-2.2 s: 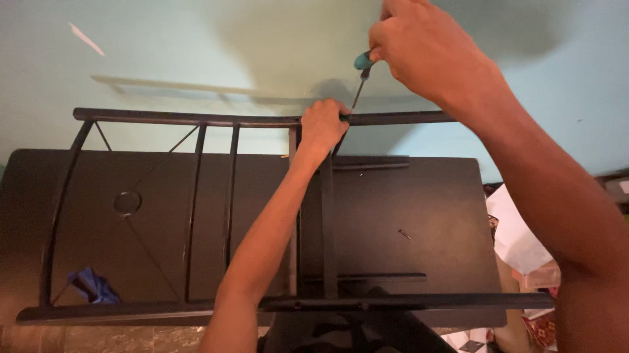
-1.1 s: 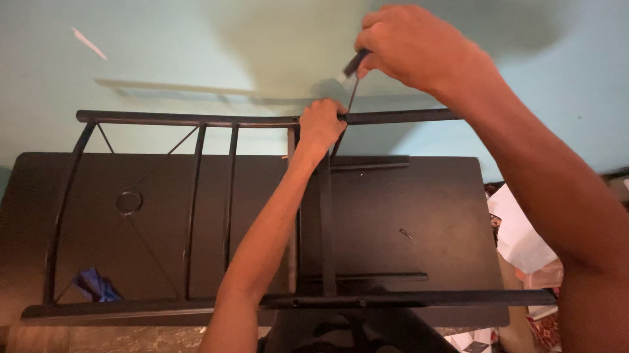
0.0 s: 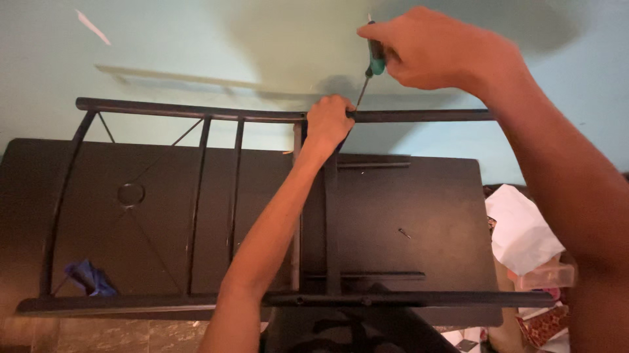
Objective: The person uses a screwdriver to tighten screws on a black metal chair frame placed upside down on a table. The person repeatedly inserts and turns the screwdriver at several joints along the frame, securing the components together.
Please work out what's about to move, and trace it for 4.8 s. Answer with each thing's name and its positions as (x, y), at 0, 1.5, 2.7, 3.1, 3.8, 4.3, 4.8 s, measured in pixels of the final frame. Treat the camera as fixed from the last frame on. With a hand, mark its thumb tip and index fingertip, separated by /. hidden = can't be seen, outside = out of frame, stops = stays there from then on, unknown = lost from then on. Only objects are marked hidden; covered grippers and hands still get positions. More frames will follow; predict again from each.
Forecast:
teal and black T-handle screwdriver: (372, 67) (363, 60) (414, 61) (460, 186) (436, 278) (440, 307) (417, 298)
left hand: (350, 121)/(351, 108) (347, 119)/(347, 107) (349, 113)/(352, 94) (371, 236)/(379, 224) (371, 286)/(376, 279) stops
right hand: (401, 57)/(371, 38) (364, 56)/(399, 54) (458, 53)/(452, 53) (477, 186)/(479, 170) (443, 277)/(451, 257) (447, 318)/(448, 287) (472, 312)/(409, 279)

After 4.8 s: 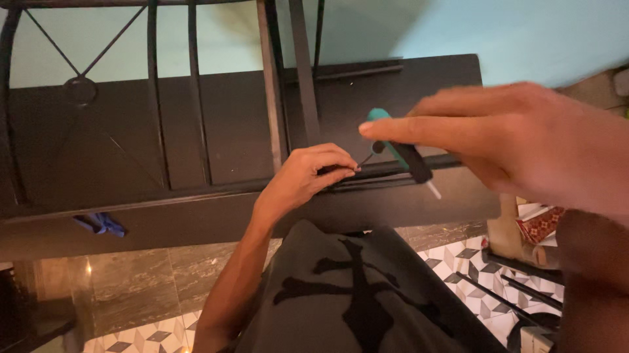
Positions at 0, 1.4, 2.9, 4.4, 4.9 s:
teal and black T-handle screwdriver: (390, 147) (378, 144) (370, 139) (385, 139) (400, 153)
left hand: (350, 174)/(355, 167) (353, 174)/(359, 164) (357, 175)/(359, 165) (392, 155)/(390, 126) (374, 135)/(367, 105)
right hand: (450, 153)/(378, 123) (415, 148)/(397, 119) (389, 143)/(381, 120) (408, 148)/(412, 121) (434, 156)/(383, 143)

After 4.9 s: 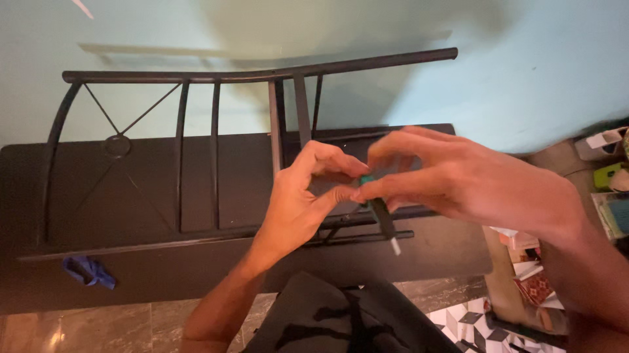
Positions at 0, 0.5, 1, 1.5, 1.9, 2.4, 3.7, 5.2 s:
teal and black T-handle screwdriver: (374, 202) (359, 166) (371, 190) (369, 194) (356, 169) (356, 191) (361, 193) (362, 184)
left hand: (354, 187)/(347, 164) (353, 205)/(357, 191) (347, 222)/(351, 212) (348, 222)/(349, 211) (350, 225)/(351, 217) (346, 228)/(350, 220) (346, 225)/(348, 209) (345, 221)/(347, 208)
right hand: (401, 204)/(359, 194) (373, 196)/(369, 181) (389, 197)/(383, 176) (399, 196)/(356, 180) (364, 189)/(357, 175) (365, 197)/(360, 174) (381, 201)/(378, 180) (390, 201)/(365, 186)

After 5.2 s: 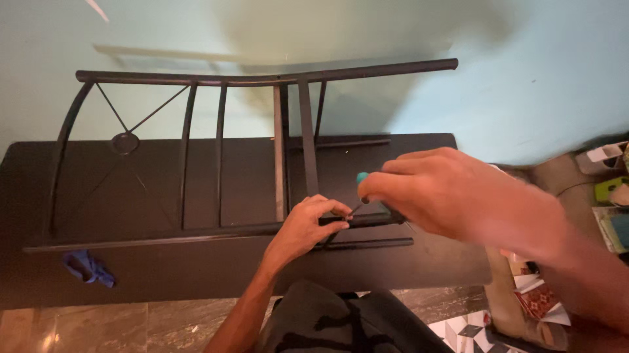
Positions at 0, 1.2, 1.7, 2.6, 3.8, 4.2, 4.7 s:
teal and black T-handle screwdriver: (366, 191) (368, 192) (369, 195) (366, 197) (377, 178) (374, 200) (380, 205)
right hand: (393, 208)/(368, 192) (380, 200)/(370, 173) (419, 203)/(372, 187) (379, 203)/(366, 176) (400, 204)/(372, 176) (377, 202)/(366, 178) (412, 203)/(367, 181)

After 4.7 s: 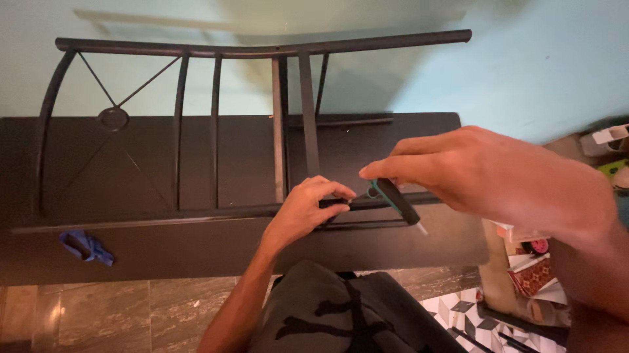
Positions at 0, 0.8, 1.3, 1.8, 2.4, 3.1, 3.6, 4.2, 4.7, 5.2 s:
teal and black T-handle screwdriver: (384, 191) (380, 183) (369, 190) (375, 191) (378, 167) (383, 181) (376, 169) (374, 185) (376, 188) (373, 178)
right hand: (418, 189)/(370, 165) (420, 172)/(361, 160) (393, 191)/(391, 171) (393, 201)/(376, 167) (412, 186)/(372, 153) (418, 193)/(371, 165) (396, 183)/(369, 156) (402, 185)/(382, 165) (391, 197)/(398, 168) (423, 172)/(361, 145)

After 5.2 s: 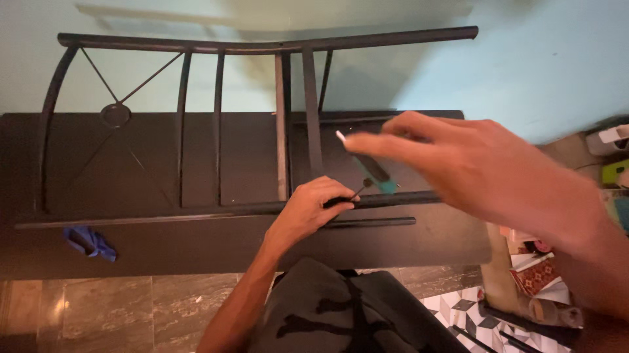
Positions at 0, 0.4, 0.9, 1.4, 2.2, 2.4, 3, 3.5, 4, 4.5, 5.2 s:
teal and black T-handle screwdriver: (374, 175) (377, 182) (367, 190) (379, 182) (377, 184) (369, 172) (386, 186) (382, 167) (373, 175) (378, 182) (375, 174)
right hand: (425, 169)/(363, 141) (414, 182)/(363, 164) (376, 187)/(374, 174) (401, 195)/(371, 168) (439, 183)/(355, 166) (420, 178)/(357, 162) (427, 184)/(365, 172) (384, 181)/(363, 147) (391, 183)/(381, 152) (415, 185)/(365, 169) (432, 170)/(356, 162)

